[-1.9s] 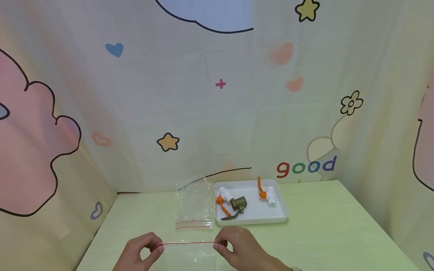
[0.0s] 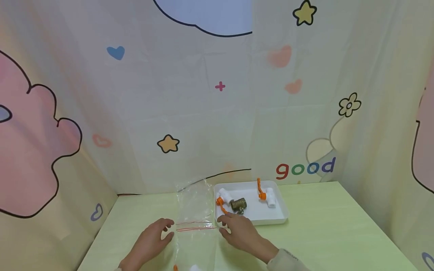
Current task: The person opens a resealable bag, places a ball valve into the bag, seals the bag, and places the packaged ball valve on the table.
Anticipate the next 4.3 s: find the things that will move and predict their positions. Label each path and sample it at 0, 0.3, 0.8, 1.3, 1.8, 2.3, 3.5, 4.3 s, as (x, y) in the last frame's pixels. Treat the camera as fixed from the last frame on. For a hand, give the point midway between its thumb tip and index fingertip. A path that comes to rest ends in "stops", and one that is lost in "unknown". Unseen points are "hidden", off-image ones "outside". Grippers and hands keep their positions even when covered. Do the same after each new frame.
clear zip bag with red seal: (195, 204) (195, 204) (195, 204) (195, 204) (195, 204) (195, 203) (203, 203) (224, 197)
left hand: (178, 223) (189, 219) (207, 215) (210, 205) (205, 206) (203, 207) (205, 191) (223, 186)
right hand: (220, 220) (222, 217) (230, 219) (241, 221) (244, 224) (246, 225) (246, 203) (239, 190)

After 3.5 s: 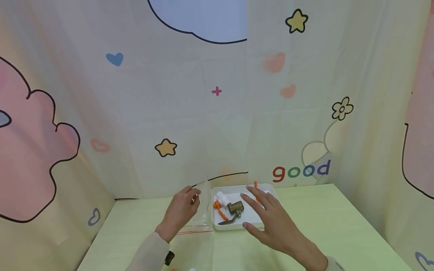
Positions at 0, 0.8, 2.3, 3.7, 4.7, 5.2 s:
clear zip bag with red seal: (200, 205) (220, 197) (232, 198) (218, 210) (205, 215) (205, 217)
left hand: (202, 193) (219, 188) (219, 198) (210, 202) (200, 205) (201, 207)
right hand: (242, 205) (235, 191) (254, 197) (235, 212) (230, 205) (232, 198)

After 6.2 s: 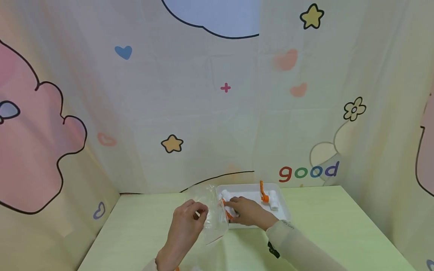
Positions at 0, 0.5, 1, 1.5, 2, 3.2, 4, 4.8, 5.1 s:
clear zip bag with red seal: (213, 218) (213, 219) (213, 220) (214, 220) (214, 220) (216, 219) (217, 217) (226, 213) (230, 213)
brass ball valve with dark handle: (236, 212) (233, 214) (229, 216) (232, 213) (236, 205) (253, 198) (256, 185) (257, 187) (254, 193)
left hand: (208, 208) (208, 208) (209, 208) (209, 209) (209, 209) (212, 204) (214, 201) (222, 198) (225, 197)
right hand: (228, 208) (229, 214) (230, 215) (233, 209) (234, 203) (252, 193) (259, 184) (269, 190) (265, 198)

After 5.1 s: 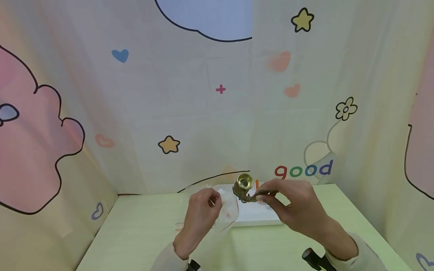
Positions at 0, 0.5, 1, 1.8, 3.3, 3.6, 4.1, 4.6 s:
clear zip bag with red seal: (225, 211) (229, 213) (230, 213) (233, 220) (235, 227) (234, 227) (235, 222) (235, 219)
brass ball valve with dark handle: (243, 187) (236, 202) (238, 204) (235, 216) (235, 236) (229, 238) (226, 233) (225, 233)
left hand: (221, 196) (225, 196) (227, 196) (232, 199) (234, 200) (231, 198) (228, 195) (225, 193)
right hand: (256, 193) (249, 203) (244, 205) (237, 212) (241, 221) (240, 214) (245, 229) (238, 234)

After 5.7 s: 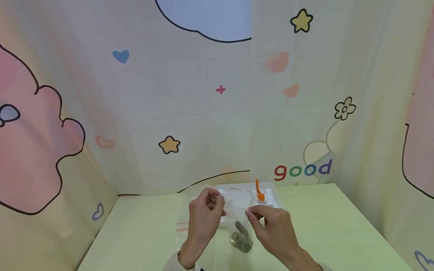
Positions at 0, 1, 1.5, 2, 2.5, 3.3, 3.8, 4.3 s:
clear zip bag with red seal: (239, 222) (246, 229) (243, 232) (242, 233) (242, 235) stops
brass ball valve with dark handle: (240, 239) (249, 243) (247, 245) (245, 245) (245, 248) stops
left hand: (223, 193) (243, 204) (244, 205) (245, 206) (244, 208) (238, 210) (241, 211) (237, 212)

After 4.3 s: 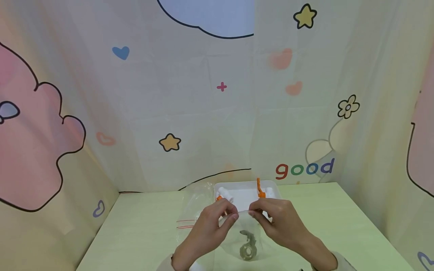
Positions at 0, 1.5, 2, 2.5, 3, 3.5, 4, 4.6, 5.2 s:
clear zip bag with red seal: (242, 236) (238, 237) (238, 239) (239, 239) (241, 238) (243, 237) (242, 236) (243, 237) (233, 237)
brass ball valve with dark handle: (248, 248) (243, 249) (244, 251) (245, 250) (248, 249) (250, 249) (249, 248) (250, 248) (236, 248)
left hand: (238, 212) (229, 214) (229, 215) (226, 216) (223, 216) (219, 218) (217, 219) (213, 221) (209, 216)

